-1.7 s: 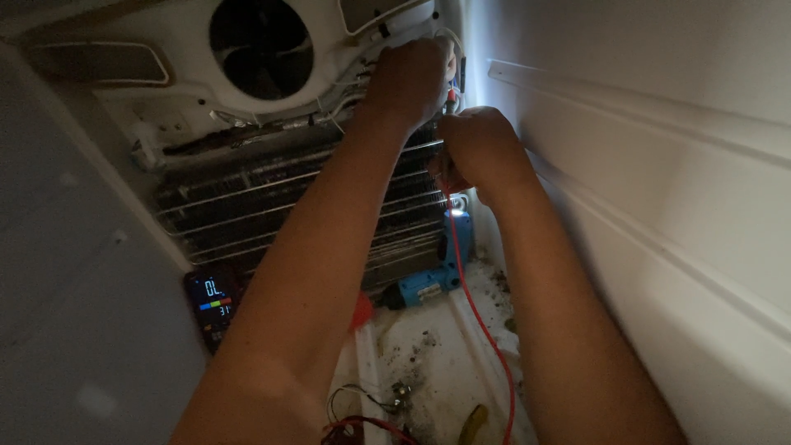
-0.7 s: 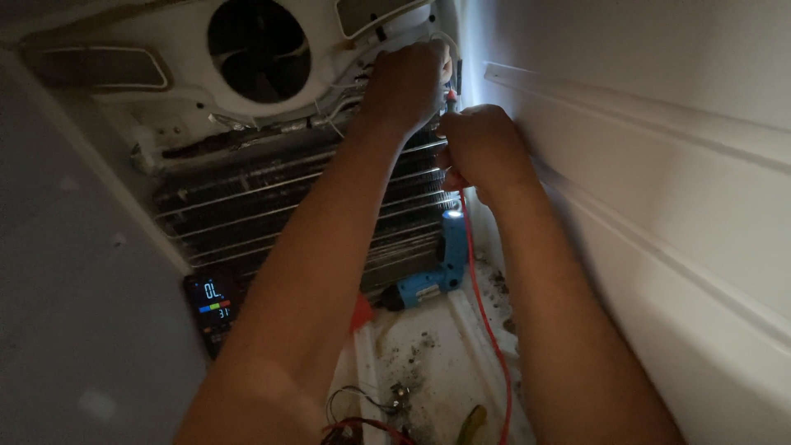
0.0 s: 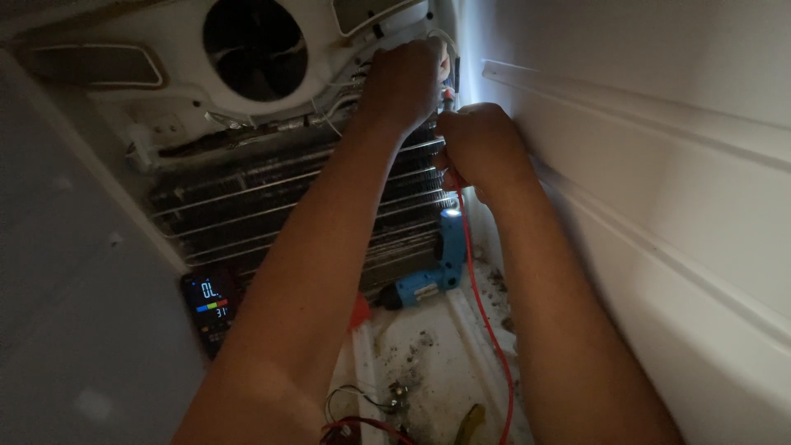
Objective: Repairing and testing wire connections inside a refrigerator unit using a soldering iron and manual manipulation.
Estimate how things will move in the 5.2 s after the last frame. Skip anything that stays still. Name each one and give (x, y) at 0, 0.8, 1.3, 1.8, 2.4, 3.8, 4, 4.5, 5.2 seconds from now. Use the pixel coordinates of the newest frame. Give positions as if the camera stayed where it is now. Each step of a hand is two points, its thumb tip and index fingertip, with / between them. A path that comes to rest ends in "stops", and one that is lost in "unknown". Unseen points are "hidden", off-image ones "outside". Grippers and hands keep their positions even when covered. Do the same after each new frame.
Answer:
right hand: (445, 130)/(436, 143) (445, 131)/(436, 142) (442, 131)/(433, 140) (442, 129)/(435, 141) (438, 130)/(438, 146) (458, 125)/(451, 129) (461, 120)/(450, 130) (457, 117)/(451, 136) (437, 120)/(433, 130)

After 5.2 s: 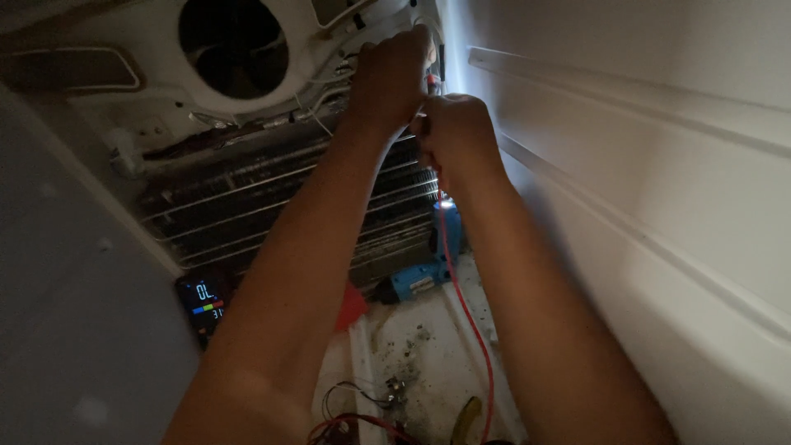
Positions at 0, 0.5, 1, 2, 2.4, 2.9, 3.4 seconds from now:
left hand: (428, 80)/(427, 54) (430, 87)/(427, 59) (428, 89)/(428, 59) (422, 69)/(424, 63) (418, 65)/(423, 68) stops
right hand: (426, 111)/(422, 121) (421, 105)/(422, 119) (415, 110)/(417, 123) (424, 100)/(429, 117) (426, 102)/(426, 117) (429, 99)/(421, 120) (429, 94)/(419, 113)

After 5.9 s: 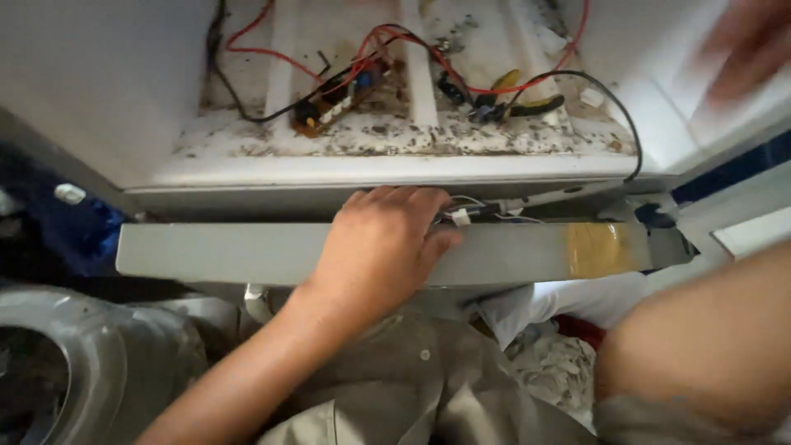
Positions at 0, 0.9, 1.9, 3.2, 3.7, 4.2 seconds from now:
grey multimeter probe with black tip and black lead: (554, 197) (529, 141) (559, 144) (549, 150) (548, 151) (546, 156)
white multi-pin connector with coloured wires: (459, 218) (449, 205) stops
left hand: (453, 242)/(442, 209) (435, 209)/(416, 226) (429, 198)/(430, 219) stops
right hand: (786, 217)/(738, 214) (504, 149)/(488, 154) (532, 156)/(519, 157) (514, 161)/(505, 161) (516, 159)/(505, 159) (511, 166)/(500, 168)

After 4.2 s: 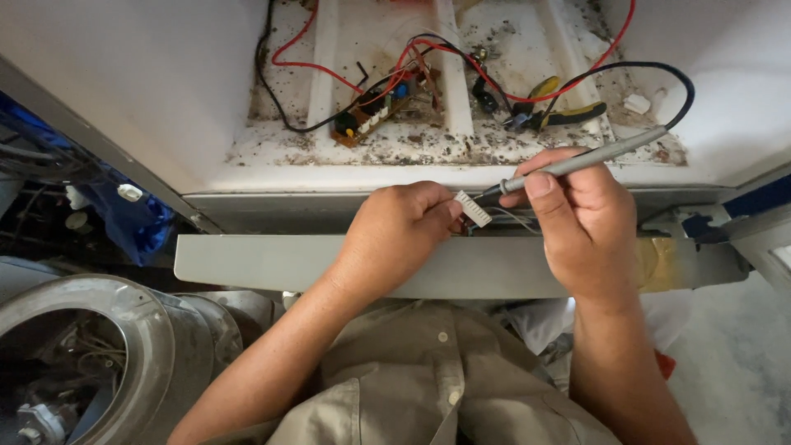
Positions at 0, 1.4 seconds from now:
grey multimeter probe with black tip and black lead: (573, 163) (590, 180)
right hand: (535, 174)/(525, 174) (547, 189)/(534, 190)

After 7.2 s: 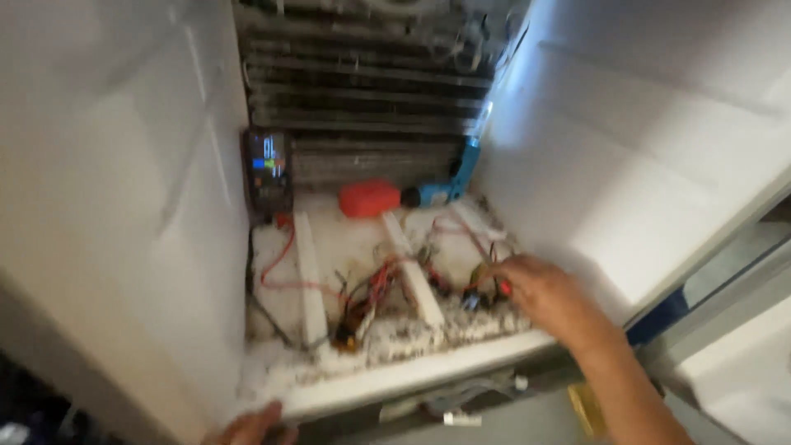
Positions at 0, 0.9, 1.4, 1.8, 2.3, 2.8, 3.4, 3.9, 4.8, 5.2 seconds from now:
white multi-pin connector with coloured wires: (462, 420) (462, 420) (462, 420) (462, 420) (462, 420) (462, 420) (462, 420) (462, 420) outside outside
left hand: (275, 410)/(282, 413) outside outside outside outside outside outside/(422, 436) outside outside outside
right hand: (517, 295)/(485, 277) outside/(489, 433) outside outside outside/(484, 443) outside stops

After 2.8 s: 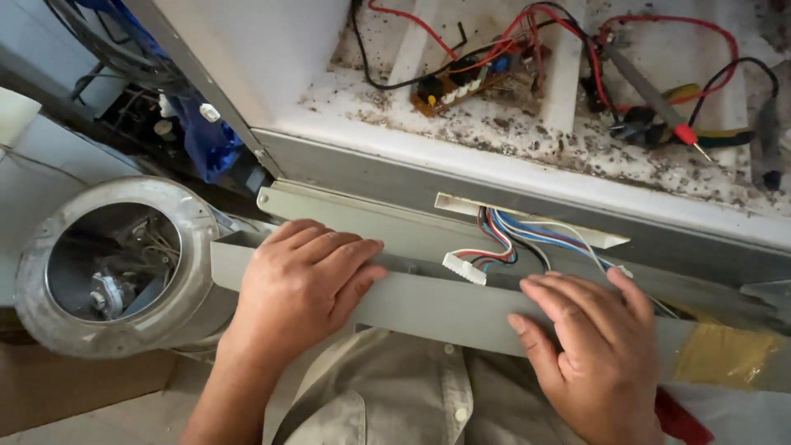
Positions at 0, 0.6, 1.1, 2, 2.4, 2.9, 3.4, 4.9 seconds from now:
white multi-pin connector with coloured wires: (465, 268) (465, 268) (465, 268) (469, 271) (466, 270) (471, 281) (482, 297) (469, 285)
grey refrigerator door with yellow tape: (492, 321) (494, 320) (496, 320) (508, 318) (507, 316) (506, 320) (507, 328) (510, 334)
left hand: (384, 267)/(375, 249) (457, 278)/(457, 237) (451, 275)/(456, 250) (447, 263)/(455, 257) (445, 261)/(451, 255) (450, 272)/(451, 268) (463, 308)/(466, 288) (375, 406)/(377, 367)
right hand: (517, 314)/(525, 288) (517, 312)/(526, 287) (517, 314)/(525, 287) (518, 313)/(525, 286) (520, 314)/(524, 289) (518, 315)/(523, 288) (524, 322)/(529, 294) (605, 367)/(604, 358)

